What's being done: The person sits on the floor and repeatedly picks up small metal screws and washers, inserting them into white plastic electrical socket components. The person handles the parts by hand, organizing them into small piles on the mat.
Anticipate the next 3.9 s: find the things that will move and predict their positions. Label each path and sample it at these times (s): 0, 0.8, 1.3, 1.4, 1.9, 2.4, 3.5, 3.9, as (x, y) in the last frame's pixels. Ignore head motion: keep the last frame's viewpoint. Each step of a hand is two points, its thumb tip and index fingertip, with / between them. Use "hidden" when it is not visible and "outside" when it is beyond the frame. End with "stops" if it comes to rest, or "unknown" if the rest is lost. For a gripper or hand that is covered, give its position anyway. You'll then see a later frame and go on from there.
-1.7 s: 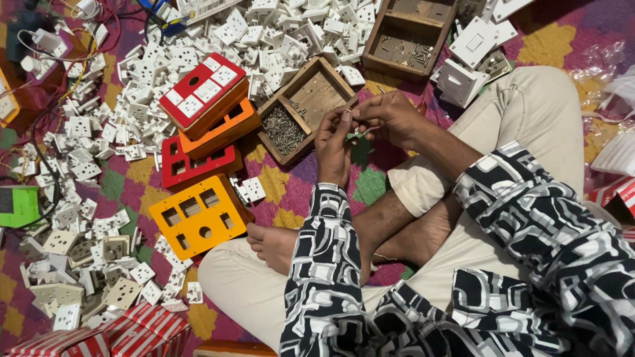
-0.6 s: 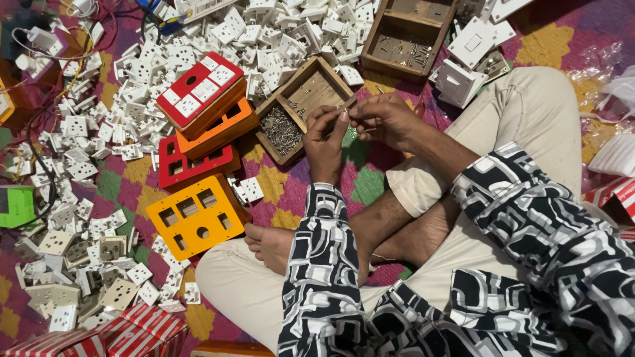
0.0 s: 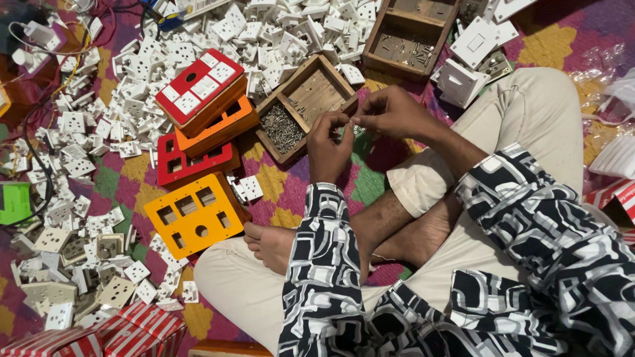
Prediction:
right hand: (357, 121)/(360, 122) (359, 121)/(361, 115) (356, 124)/(359, 115) (357, 124)/(358, 115) (355, 117)/(360, 117) (354, 108)/(359, 125) stops

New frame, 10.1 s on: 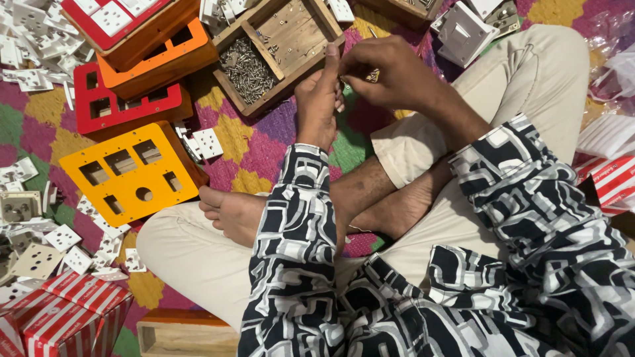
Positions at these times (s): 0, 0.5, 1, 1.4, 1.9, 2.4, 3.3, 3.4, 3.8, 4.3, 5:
small metal screw and washer: hidden hidden hidden hidden hidden hidden (336, 74) (336, 75) (334, 72) (315, 88) (327, 60)
left hand: (331, 50)/(336, 84) (335, 51)/(338, 84) (327, 48)/(338, 80) (338, 68)/(330, 74) (335, 81)/(333, 77) (317, 112)/(301, 106) (333, 78)/(332, 72) (335, 77)/(334, 70) (333, 73)/(334, 70) (291, 52)/(316, 45) (305, 51)/(312, 35)
right hand: (348, 80)/(344, 69) (342, 60)/(344, 85) (341, 59)/(349, 75) (363, 83)/(364, 76) (364, 79)/(362, 70) (393, 44)/(396, 33) (343, 69)/(348, 80) (338, 71)/(343, 84) (340, 71)/(338, 77) (323, 97)/(315, 83) (336, 64)/(335, 55)

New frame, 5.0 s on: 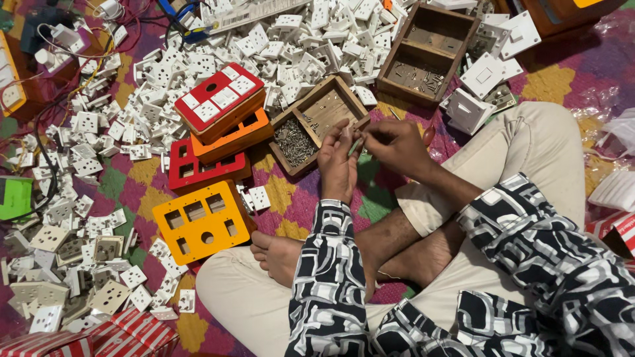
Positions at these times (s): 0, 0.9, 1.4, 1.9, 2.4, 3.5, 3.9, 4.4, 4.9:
small metal screw and washer: hidden hidden hidden hidden hidden (365, 135) (361, 134) (350, 151) (362, 129)
left hand: (342, 128)/(347, 116) (354, 137)/(355, 142) (376, 147)/(367, 145) (351, 170)/(338, 171) (353, 176)/(338, 176) (361, 137)/(363, 130) (359, 135)/(359, 130) (322, 131)/(359, 118) (348, 131)/(356, 119)
right hand: (366, 137)/(365, 130) (368, 151)/(366, 143) (394, 148)/(396, 142) (395, 133)/(398, 131) (387, 146)/(393, 141) (369, 138)/(371, 140) (366, 134)/(362, 140) (357, 154)/(356, 152) (367, 131)/(365, 124)

